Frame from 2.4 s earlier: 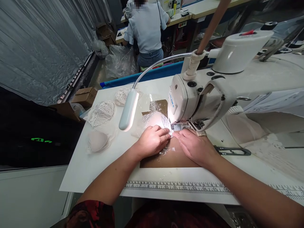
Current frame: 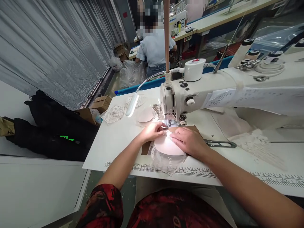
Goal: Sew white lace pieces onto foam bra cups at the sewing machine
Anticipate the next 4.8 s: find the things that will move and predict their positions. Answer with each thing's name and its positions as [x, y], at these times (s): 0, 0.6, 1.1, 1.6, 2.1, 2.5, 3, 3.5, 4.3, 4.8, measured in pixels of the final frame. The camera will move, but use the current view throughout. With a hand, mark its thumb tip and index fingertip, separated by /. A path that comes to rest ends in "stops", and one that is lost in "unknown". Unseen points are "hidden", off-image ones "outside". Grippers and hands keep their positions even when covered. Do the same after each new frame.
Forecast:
pale pink foam bra cup with white lace: [169, 147] [169, 148] [165, 142] [163, 141] [161, 141] [161, 139] [160, 135] [161, 134] [159, 128] [158, 125]
left hand: [165, 132]/[167, 128] [168, 138]/[170, 131] [166, 134]/[170, 126] [168, 140]/[171, 132] [167, 140]/[170, 132] [166, 136]/[169, 130] [165, 133]/[170, 130] [165, 133]/[171, 128] [164, 129]/[169, 125] [166, 138]/[169, 132]
right hand: [173, 138]/[172, 140] [174, 135]/[171, 132] [174, 131]/[171, 130] [177, 129]/[172, 128] [178, 132]/[172, 134] [177, 132]/[171, 130] [178, 133]/[171, 132] [177, 130]/[171, 127] stops

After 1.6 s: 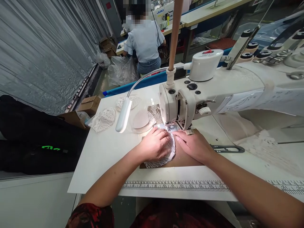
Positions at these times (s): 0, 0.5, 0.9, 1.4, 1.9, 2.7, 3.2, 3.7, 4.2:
pale pink foam bra cup with white lace: [162, 149] [161, 150] [160, 147] [159, 143] [159, 141] [157, 134] [156, 131] stops
left hand: [169, 150]/[171, 139] [168, 150]/[170, 139] [167, 145]/[168, 136] [165, 141]/[170, 136] [164, 141]/[170, 134] [163, 136]/[168, 130] [166, 147]/[169, 139] [164, 143]/[169, 137] [169, 144]/[169, 132]
right hand: [178, 135]/[172, 134] [179, 139]/[172, 141] [178, 139]/[170, 136] [179, 139]/[171, 138] [178, 137]/[170, 133] [177, 138]/[170, 135] [178, 137]/[170, 135] [179, 139]/[169, 136] [180, 142]/[172, 139]

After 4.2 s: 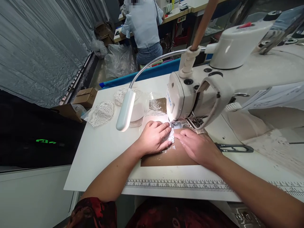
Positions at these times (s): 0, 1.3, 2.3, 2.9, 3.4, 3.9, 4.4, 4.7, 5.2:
left hand: [173, 142]/[173, 129] [169, 145]/[170, 141] [169, 143]/[169, 141] [169, 143]/[173, 143] [169, 146]/[172, 144] [169, 146]/[173, 143] [169, 140]/[173, 135] [170, 139]/[173, 132] [170, 137]/[173, 131]
right hand: [185, 140]/[176, 137] [175, 151]/[171, 147] [175, 150]/[170, 145] [175, 150]/[172, 146] [177, 152]/[172, 149] [184, 147]/[176, 144] [186, 148]/[174, 145] [185, 148]/[175, 146] [182, 144]/[174, 143]

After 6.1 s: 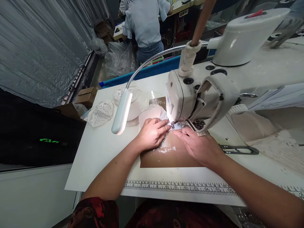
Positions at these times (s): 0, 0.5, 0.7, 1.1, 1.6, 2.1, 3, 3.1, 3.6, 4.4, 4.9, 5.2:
pale pink foam bra cup with white lace: [154, 120] [159, 137] [163, 139] [164, 137] [164, 139] [161, 137] [156, 128] [154, 128] [152, 123] [151, 120] [162, 155] [162, 151]
black thread snips: [238, 150] [238, 150] [238, 150] [238, 150] [238, 150] [238, 150] [238, 150] [238, 150] [238, 150] [238, 150] [217, 147] [223, 148]
left hand: [167, 133]/[171, 126] [171, 148]/[165, 135] [175, 158]/[169, 143] [169, 146]/[171, 147] [173, 150]/[171, 145] [171, 145]/[173, 133] [168, 139]/[173, 132] [168, 138]/[172, 131] [163, 133]/[169, 127] [162, 130]/[162, 120] [174, 174]/[181, 163] [161, 143]/[159, 125]
right hand: [188, 137]/[175, 131] [186, 138]/[176, 132] [185, 138]/[177, 134] [187, 140]/[177, 133] [184, 147]/[180, 149] [182, 147]/[181, 148] [182, 143]/[177, 141] [182, 142]/[177, 141] [179, 141]/[174, 135] [181, 144]/[172, 136] [239, 154]/[217, 144] [234, 153]/[216, 146]

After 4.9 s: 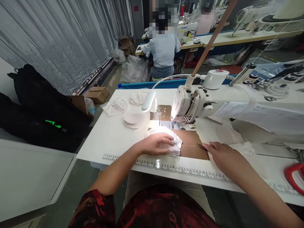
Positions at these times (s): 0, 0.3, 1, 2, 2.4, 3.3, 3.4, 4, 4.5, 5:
pale pink foam bra cup with white lace: [134, 118] [134, 118] [134, 118] [134, 118] [134, 118] [134, 118] [134, 118] [134, 118] [134, 118] [149, 124]
pale pink foam bra cup with white lace: [164, 139] [162, 140] [160, 143] [161, 145] [160, 145] [169, 142] [169, 142] [173, 146] [170, 144] [168, 147]
black thread snips: [203, 148] [207, 146] [179, 134] [174, 137] [171, 135] [180, 133] [179, 134] [180, 132] [178, 135] [168, 147]
left hand: [171, 152]/[176, 147] [163, 134]/[163, 122] [168, 136]/[170, 136] [170, 140]/[161, 143] [172, 141]/[168, 144] unknown
right hand: [217, 153]/[204, 146] [214, 150]/[203, 145] [175, 136]/[170, 132] [171, 139]/[168, 139] [169, 138]/[166, 136] [174, 135]/[177, 140] [174, 136]/[177, 141] [177, 134]/[172, 133] [174, 137]/[171, 137] [172, 148]/[164, 144]

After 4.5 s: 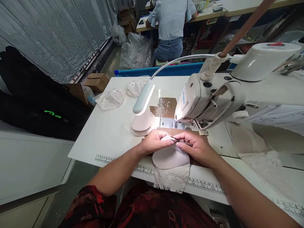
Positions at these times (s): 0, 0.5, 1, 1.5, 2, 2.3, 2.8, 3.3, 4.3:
pale pink foam bra cup with white lace: [142, 124] [147, 122] [153, 149] [156, 152] [158, 153] [158, 154] [159, 157] [153, 157] [156, 154]
pale pink foam bra cup with white lace: [170, 158] [167, 160] [188, 173] stops
black thread snips: [182, 141] [167, 153] [174, 138] [176, 135] [176, 135] [172, 137] [173, 139] [172, 139] [170, 137]
left hand: [176, 141]/[171, 144] [153, 122]/[151, 114] [162, 131]/[157, 132] [168, 142]/[168, 133] [170, 141]/[170, 141] [169, 141]/[169, 140] [165, 145]/[167, 142] [161, 142]/[161, 139] [169, 141]/[167, 143]
right hand: [177, 143]/[172, 140] [172, 154]/[164, 149] [170, 143]/[165, 135] [170, 138]/[169, 142] [177, 137]/[170, 133] [173, 141]/[170, 138] [170, 140]/[169, 137] [165, 141]/[168, 144] [171, 140]/[168, 138]

